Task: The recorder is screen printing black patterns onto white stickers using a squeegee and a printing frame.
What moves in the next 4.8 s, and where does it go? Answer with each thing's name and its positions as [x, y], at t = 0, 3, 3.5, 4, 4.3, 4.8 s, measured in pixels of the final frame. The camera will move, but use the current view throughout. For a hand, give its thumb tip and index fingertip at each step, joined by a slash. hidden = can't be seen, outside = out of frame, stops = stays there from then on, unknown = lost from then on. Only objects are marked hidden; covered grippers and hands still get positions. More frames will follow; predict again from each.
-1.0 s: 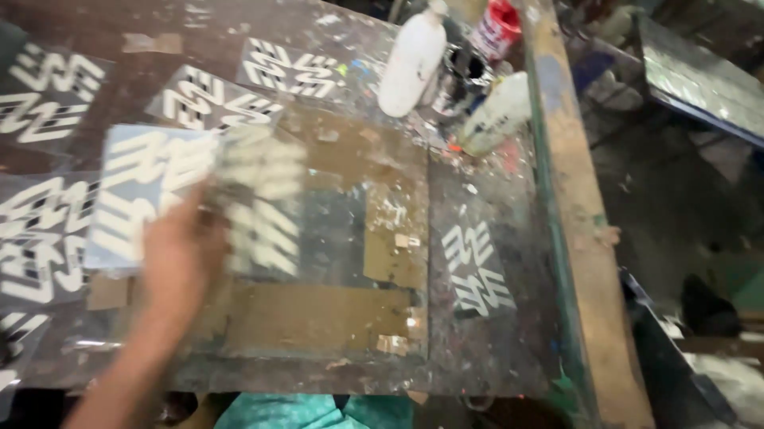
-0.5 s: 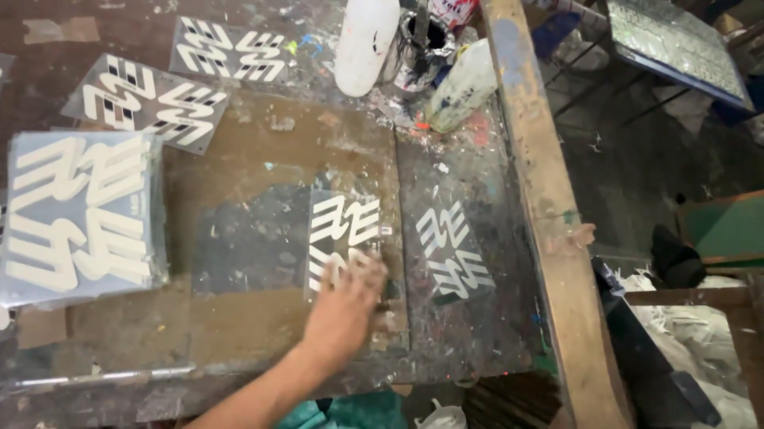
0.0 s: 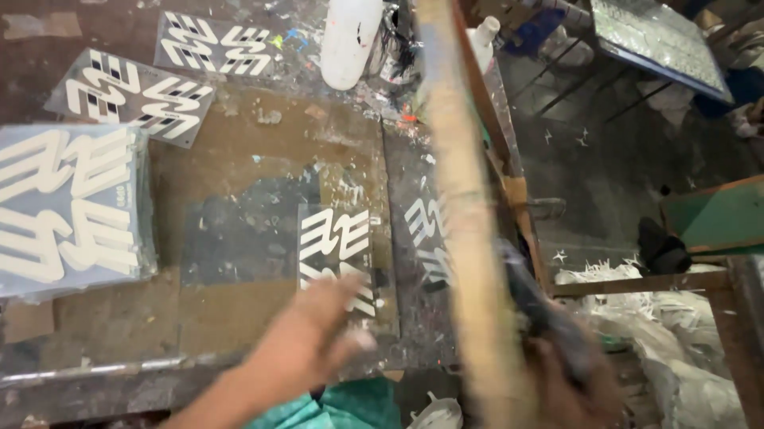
wooden screen printing frame: [477, 220] hidden hidden hidden [399, 228] [388, 241]
squeegee: [543, 310] hidden hidden hidden [374, 324] [330, 220]
clear sheet of white stickers: hidden [148, 197] [335, 237] [338, 257] stops
left hand: [358, 340]/[352, 279] [111, 207]/[94, 182] [354, 292]/[352, 245] [353, 333]/[350, 274] [271, 266]/[250, 246] [322, 251]/[318, 222]

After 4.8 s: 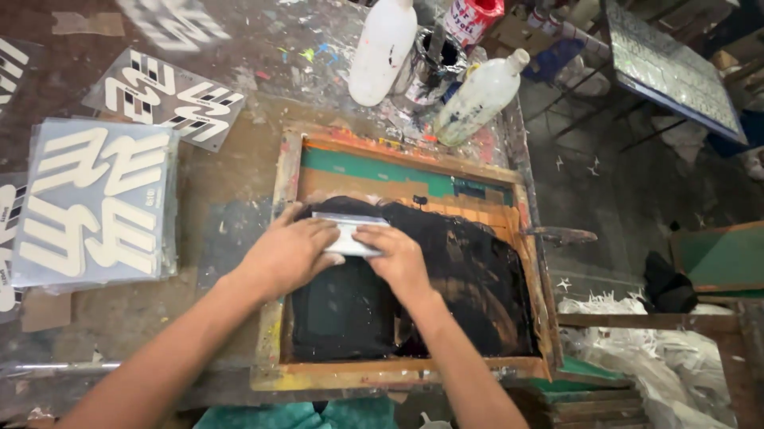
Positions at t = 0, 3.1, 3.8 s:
wooden screen printing frame: [406, 260] [485, 239] [408, 256]
squeegee: [350, 234] [540, 337] [353, 252]
left hand: [339, 264]/[337, 234] [363, 344]/[364, 284] [326, 255]/[319, 224]
right hand: [372, 265]/[360, 241] [520, 365]/[532, 346] [381, 271]/[368, 253]

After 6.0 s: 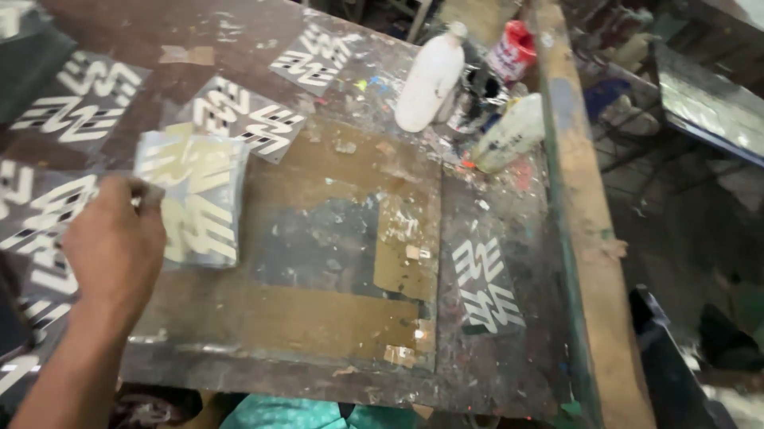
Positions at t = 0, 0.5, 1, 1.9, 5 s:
wooden screen printing frame: hidden hidden [551, 256] [442, 263] hidden
squeegee: hidden hidden [624, 361] [391, 242] hidden
clear sheet of white stickers: [191, 197] [391, 251] [333, 97] stops
left hand: [162, 197]/[141, 192] [380, 265]/[377, 230] [411, 380]/[414, 319] [369, 268]/[371, 239] [405, 388]/[411, 325]

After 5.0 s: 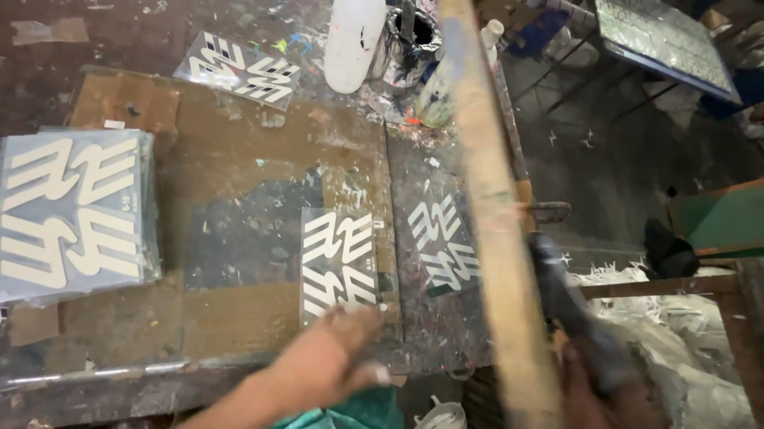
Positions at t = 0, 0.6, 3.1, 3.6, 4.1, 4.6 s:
wooden screen printing frame: hidden [397, 246] hidden hidden [494, 217] [397, 238]
squeegee: hidden [350, 329] hidden hidden [566, 306] [356, 332]
clear sheet of white stickers: hidden hidden [106, 190] [340, 237] [343, 258] hidden
left hand: [375, 379]/[374, 313] [278, 281]/[253, 259] [80, 202]/[56, 185] [346, 261]/[320, 215] [376, 349]/[372, 288] [277, 274]/[247, 253]

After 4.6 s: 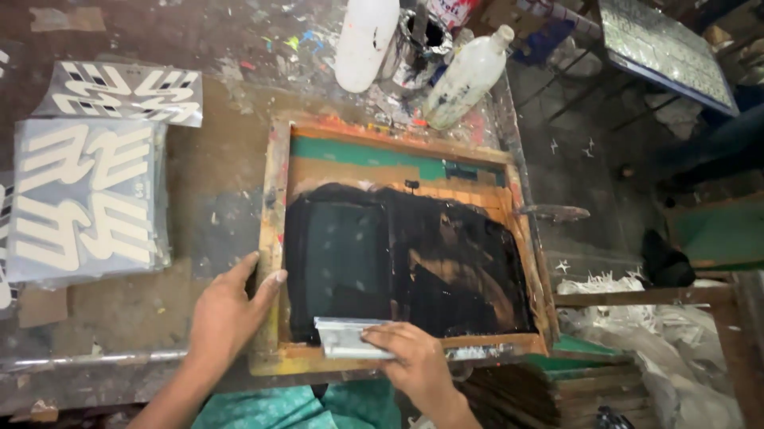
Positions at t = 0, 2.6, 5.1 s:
wooden screen printing frame: [400, 244] [534, 184] [503, 217]
squeegee: [356, 337] [613, 293] [584, 306]
clear sheet of white stickers: hidden [92, 189] [135, 52]
left hand: [279, 276]/[250, 255] [59, 213]/[2, 212] [383, 365]/[381, 311]
right hand: [384, 362]/[369, 336] [559, 372]/[568, 359] [530, 416]/[543, 401]

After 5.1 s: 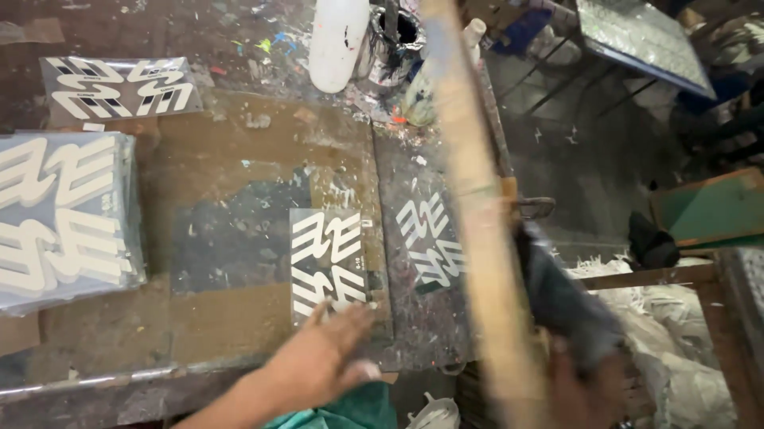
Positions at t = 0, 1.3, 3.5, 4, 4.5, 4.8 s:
wooden screen printing frame: [483, 214] [382, 244] hidden hidden [451, 218] [374, 240]
squeegee: [567, 298] [390, 320] hidden hidden [519, 298] [415, 306]
clear sheet of white stickers: hidden hidden [45, 217] [319, 202] [324, 263] hidden
left hand: [371, 374]/[366, 318] [263, 282]/[237, 259] [123, 301]/[96, 253] [369, 293]/[354, 243] [352, 341]/[346, 281] [246, 278]/[229, 259]
right hand: [522, 413]/[534, 396] [417, 346]/[404, 317] unknown

